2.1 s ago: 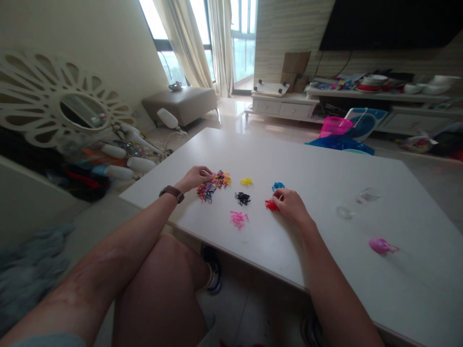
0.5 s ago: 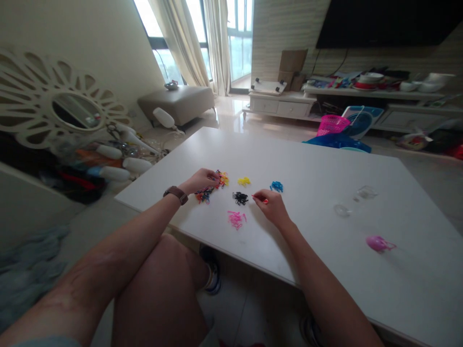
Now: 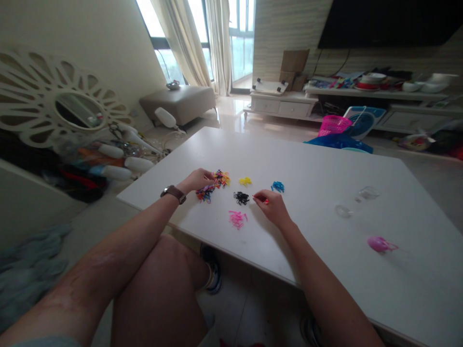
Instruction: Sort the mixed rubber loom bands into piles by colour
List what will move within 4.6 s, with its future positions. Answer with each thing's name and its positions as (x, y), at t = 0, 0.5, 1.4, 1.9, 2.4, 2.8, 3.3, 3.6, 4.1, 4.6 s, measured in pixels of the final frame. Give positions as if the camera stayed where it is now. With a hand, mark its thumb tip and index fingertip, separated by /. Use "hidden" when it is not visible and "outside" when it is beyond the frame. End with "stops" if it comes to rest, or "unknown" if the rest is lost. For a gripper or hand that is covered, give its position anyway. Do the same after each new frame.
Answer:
left hand: (217, 184)/(215, 182) (251, 200)/(251, 199) (250, 198)/(250, 198) (250, 199)/(249, 199) (248, 196)/(248, 198) (244, 190)/(243, 192) (246, 194)/(245, 195) (247, 196)/(245, 197) stops

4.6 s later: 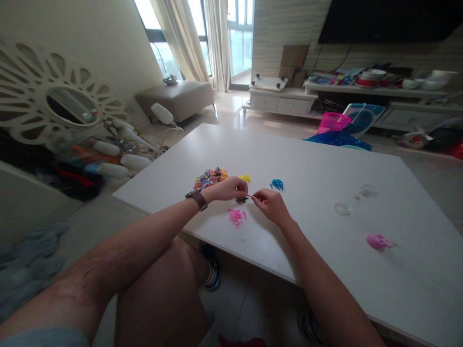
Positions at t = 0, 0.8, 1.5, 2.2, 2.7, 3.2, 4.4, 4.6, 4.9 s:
red loom band: (250, 197) (251, 195) (254, 187) (272, 192) hidden hidden hidden hidden hidden
left hand: (247, 197)/(245, 198) (247, 195)/(246, 197) (242, 187)/(242, 188) (214, 174)/(214, 174) (214, 185)/(214, 185) (214, 183)/(215, 185) (249, 200)/(251, 197) stops
right hand: (253, 198)/(253, 201) (253, 198)/(255, 199) (261, 191)/(262, 196) (276, 195)/(276, 198) (277, 198)/(276, 200) (276, 194)/(275, 196) (254, 198)/(255, 202) stops

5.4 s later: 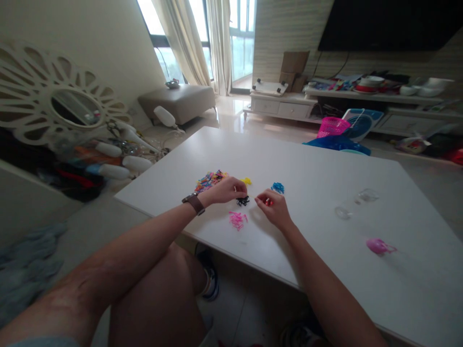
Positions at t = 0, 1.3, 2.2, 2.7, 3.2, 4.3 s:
left hand: (245, 194)/(245, 197) (224, 186)/(227, 184) (223, 186)/(225, 186) stops

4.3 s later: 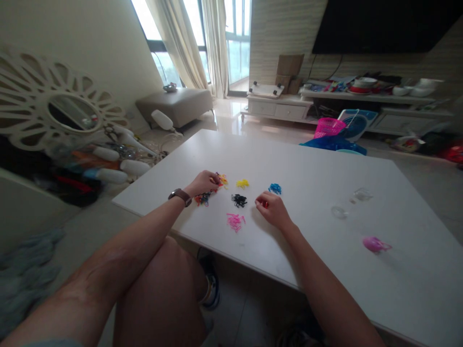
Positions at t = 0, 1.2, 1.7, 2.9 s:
left hand: (219, 187)/(219, 186) (219, 184)/(217, 184) (219, 184)/(216, 183) (229, 190)/(229, 188)

